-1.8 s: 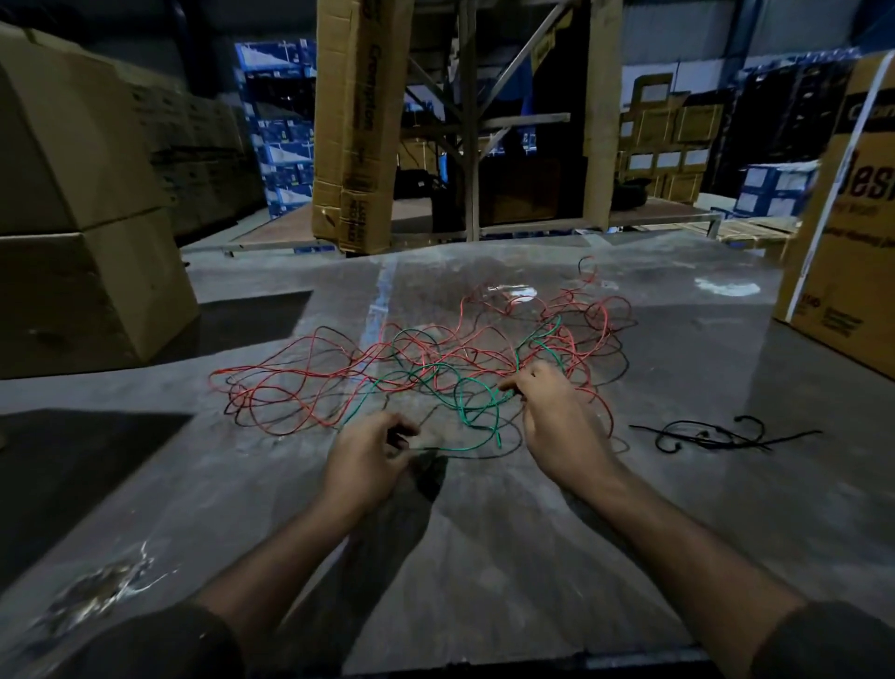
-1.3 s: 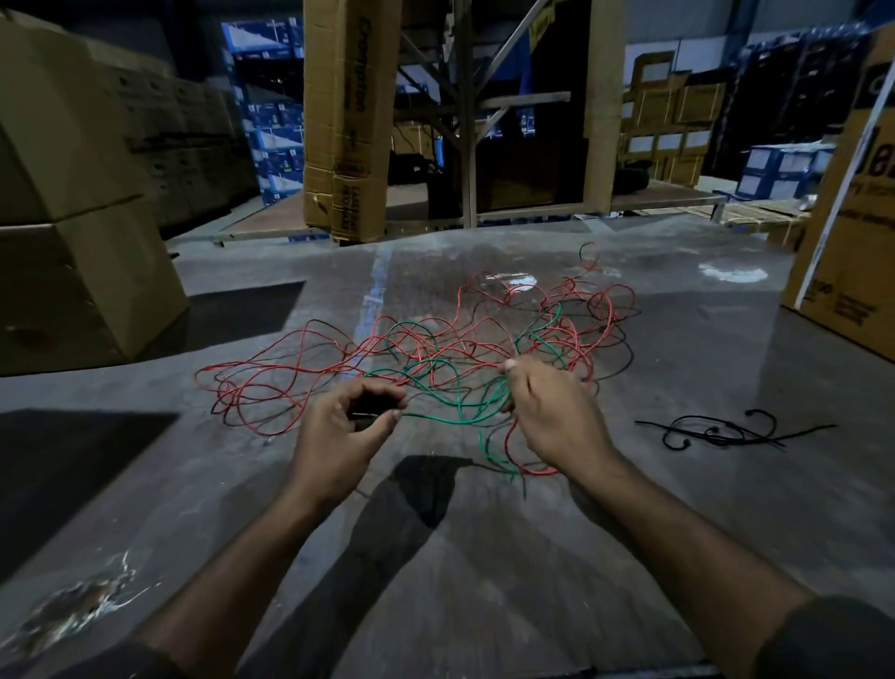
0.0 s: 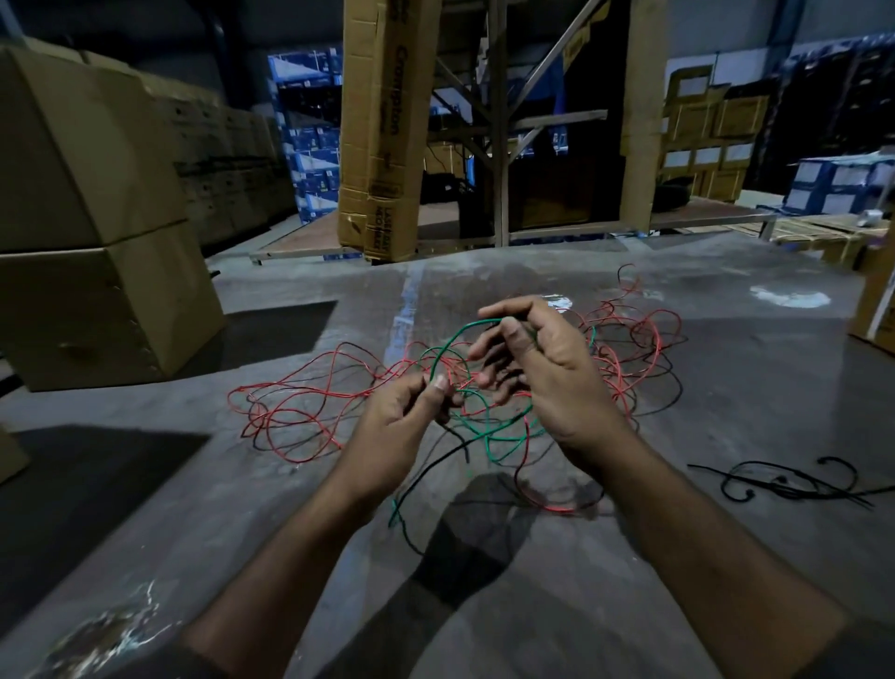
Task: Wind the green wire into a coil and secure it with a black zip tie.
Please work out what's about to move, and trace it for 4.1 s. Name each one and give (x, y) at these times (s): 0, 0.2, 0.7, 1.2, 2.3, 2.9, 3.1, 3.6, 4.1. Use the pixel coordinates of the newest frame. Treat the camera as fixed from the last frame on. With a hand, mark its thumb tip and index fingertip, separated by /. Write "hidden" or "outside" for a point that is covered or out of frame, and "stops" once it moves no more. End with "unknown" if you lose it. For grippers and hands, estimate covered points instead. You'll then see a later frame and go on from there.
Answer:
green wire: (468, 399) (465, 401) (459, 406) (445, 408) (448, 399) (403, 456) (433, 463) (424, 452) (364, 409)
left hand: (446, 379)/(457, 401) (406, 357)/(412, 397) (409, 389)/(432, 354) (356, 343)/(372, 316) (356, 345)/(376, 315) (384, 392)/(423, 384) (407, 440)/(441, 433) (391, 472)/(450, 470) (268, 401)/(269, 379)
right hand: (504, 322)/(481, 321) (520, 331)/(506, 342) (503, 398)/(488, 415) (468, 444)/(481, 448) (483, 411)/(494, 411) (412, 514)/(413, 510) (459, 436)/(457, 434) (459, 387)/(459, 400) (433, 465)/(450, 484)

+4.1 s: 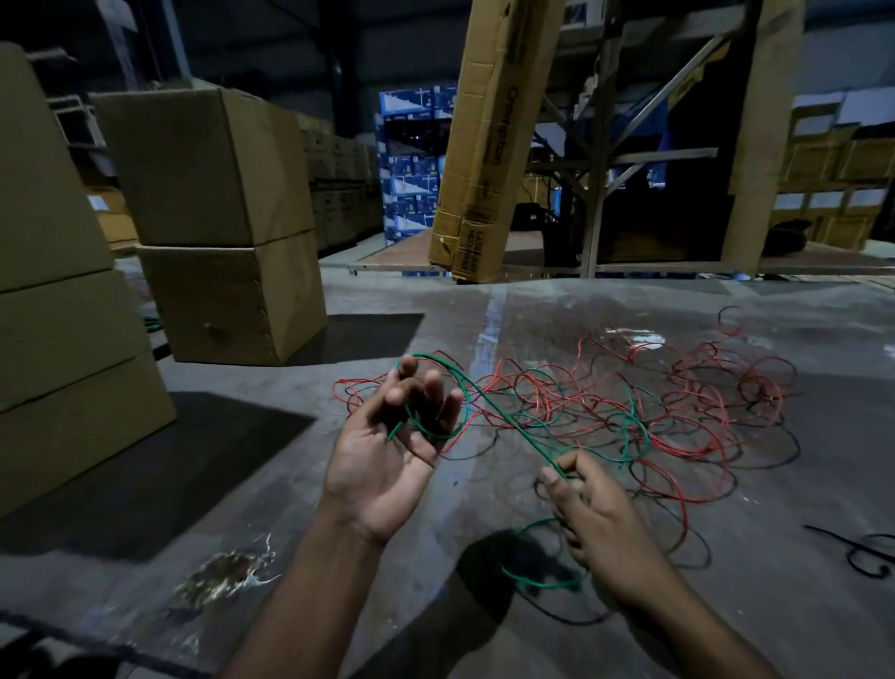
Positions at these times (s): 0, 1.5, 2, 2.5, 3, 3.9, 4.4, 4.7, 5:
green wire: (482, 406) (549, 419) (532, 402) (496, 388) (471, 382) (557, 424) (483, 365) (472, 366) (447, 357)
left hand: (416, 383)/(414, 365) (503, 414)/(485, 460) (491, 371)/(483, 392) (455, 370)/(456, 355) (430, 314)/(466, 284) (526, 396)/(526, 423) (451, 344)/(455, 338) (428, 340)/(432, 336) (414, 307)/(430, 314)
right hand: (539, 469)/(551, 491) (603, 399)/(622, 408) (635, 370)/(621, 365) (643, 378)/(629, 397) (546, 477)/(537, 488) (564, 431)/(568, 397) (613, 389)/(605, 407) (648, 374)/(618, 386) (555, 459)/(541, 459)

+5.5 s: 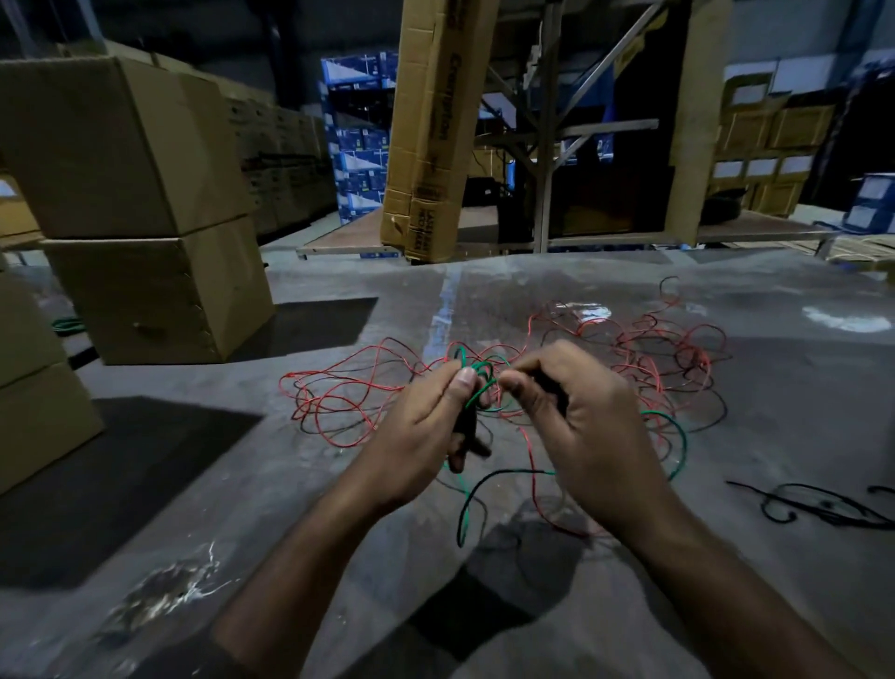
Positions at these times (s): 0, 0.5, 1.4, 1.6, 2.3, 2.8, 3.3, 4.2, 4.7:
green wire: (475, 381) (474, 389) (413, 368) (459, 406) (461, 404) (424, 372) (427, 371) (413, 369) (484, 416)
left hand: (465, 364)/(475, 401) (443, 355)/(457, 384) (444, 379)/(432, 415) (483, 410)/(449, 441) (447, 388)/(469, 430) (402, 351)/(422, 384) (386, 335)/(381, 353) (472, 388)/(460, 406) (471, 381)/(488, 434)
right hand: (503, 371)/(507, 384) (504, 360)/(542, 392) (519, 442)/(489, 425) (551, 424)/(523, 400) (542, 395)/(536, 391) (496, 439)/(485, 451) (522, 424)/(523, 450) (537, 393)/(532, 377) (557, 343)/(557, 358)

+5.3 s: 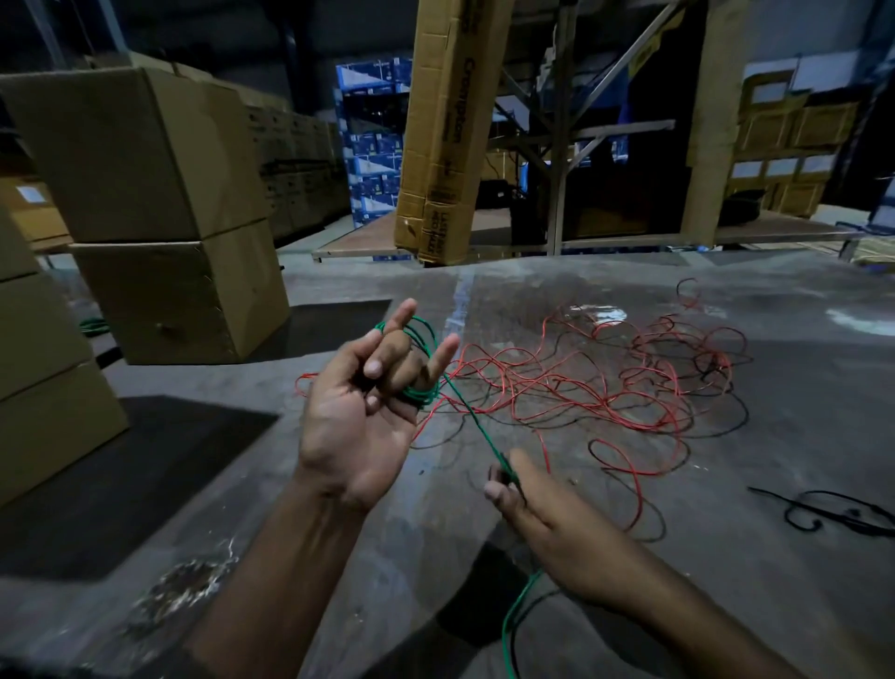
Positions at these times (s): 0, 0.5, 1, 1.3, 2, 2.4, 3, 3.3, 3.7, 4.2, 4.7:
green wire: (413, 364) (397, 340) (483, 399) (484, 407) (399, 362) (478, 397) (452, 385) (402, 348) (390, 341) (492, 401) (485, 424)
left hand: (388, 333)/(423, 307) (402, 336)/(427, 301) (478, 392)/(516, 419) (461, 370)/(485, 383) (401, 342)/(422, 330) (471, 394)/(505, 412) (397, 336)/(479, 342) (336, 303)/(411, 294) (374, 314)/(419, 310) (490, 391)/(514, 417) (460, 379)/(441, 404)
right hand: (483, 488)/(496, 500) (485, 551)/(463, 533) (543, 377)/(534, 388) (521, 414)/(516, 417) (459, 526)/(440, 487) (511, 410)/(531, 406) (513, 442)/(507, 451) (535, 433)/(540, 443) (468, 523)/(445, 485) (542, 370)/(552, 380) (538, 412)/(550, 411)

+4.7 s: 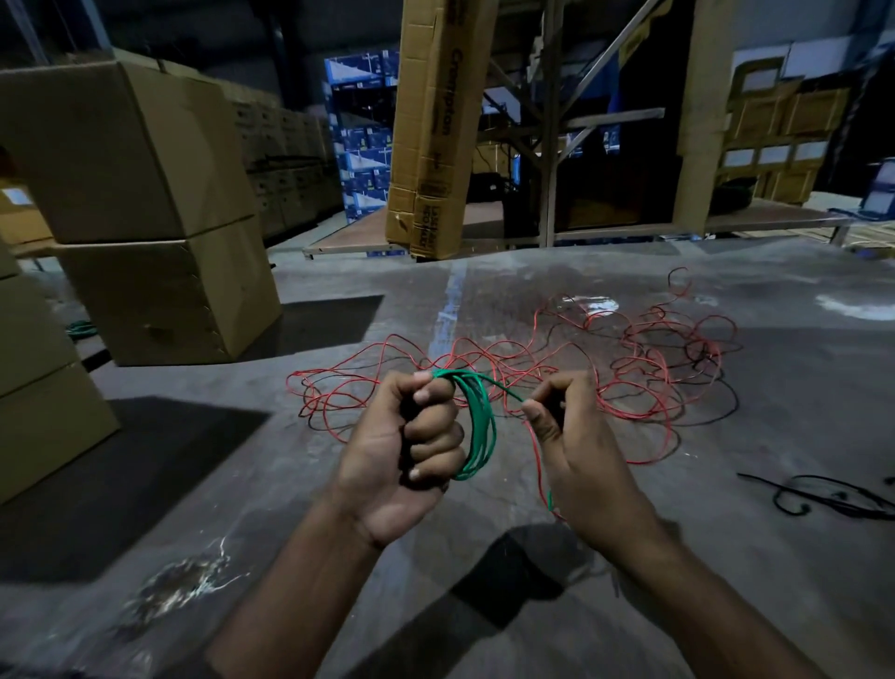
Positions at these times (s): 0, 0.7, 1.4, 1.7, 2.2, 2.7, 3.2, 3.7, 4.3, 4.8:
green wire: (470, 417) (478, 435) (501, 425) (504, 432) (492, 427) (499, 444) (493, 437) (484, 422) (508, 449) (547, 449)
left hand: (443, 372)/(425, 398) (450, 404)/(442, 426) (502, 403)/(512, 443) (496, 396)/(501, 414) (475, 403)/(497, 422) (483, 415)/(495, 449) (454, 420)/(479, 444) (447, 417)/(482, 440) (496, 473)/(504, 458) (519, 418)/(519, 456)
right hand: (524, 404)/(537, 402) (542, 383)/(537, 391) (531, 396)/(529, 401) (530, 394)/(533, 397) (525, 393)/(513, 398) (517, 408)/(522, 405) (534, 408)/(532, 411) (511, 415)/(515, 387) (534, 419)/(517, 391) (559, 407)/(541, 380)

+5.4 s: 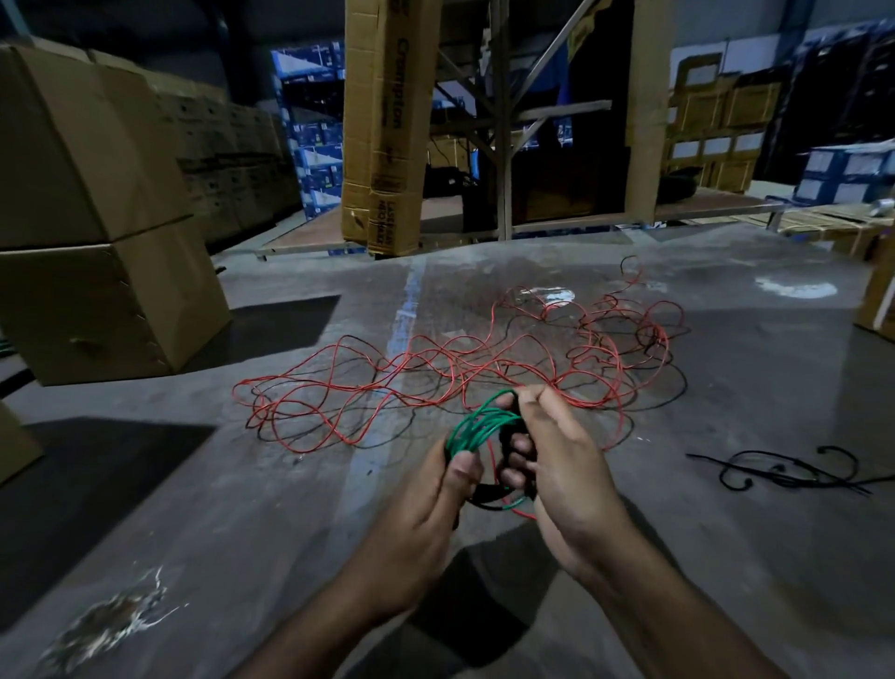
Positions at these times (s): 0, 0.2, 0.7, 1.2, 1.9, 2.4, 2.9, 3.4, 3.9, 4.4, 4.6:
green wire: (487, 448) (474, 465) (475, 459) (480, 438) (560, 454) (668, 470) (679, 449) (663, 445) (658, 443) (602, 412) (585, 403)
black zip tie: (762, 473) (762, 473) (762, 473) (762, 473) (762, 473) (762, 473) (775, 475) (776, 452) (787, 403) (674, 410) (660, 450)
left hand: (471, 453)/(494, 474) (457, 448)/(476, 472) (452, 432)/(487, 469) (454, 426)/(484, 433) (538, 411)/(525, 454) (634, 427)/(636, 463) (646, 417)/(655, 452) (625, 418)/(635, 453) (620, 415)/(629, 451) (568, 393)/(588, 424) (546, 381)/(576, 417)
right hand: (521, 398)/(500, 415) (503, 411)/(485, 422) (493, 438)/(493, 425) (490, 429)/(479, 435) (579, 421)/(538, 456) (688, 444)/(650, 468) (719, 454)/(742, 476) (721, 417)/(727, 424) (751, 392)/(751, 387) (670, 405)/(641, 389) (646, 429)/(634, 413)

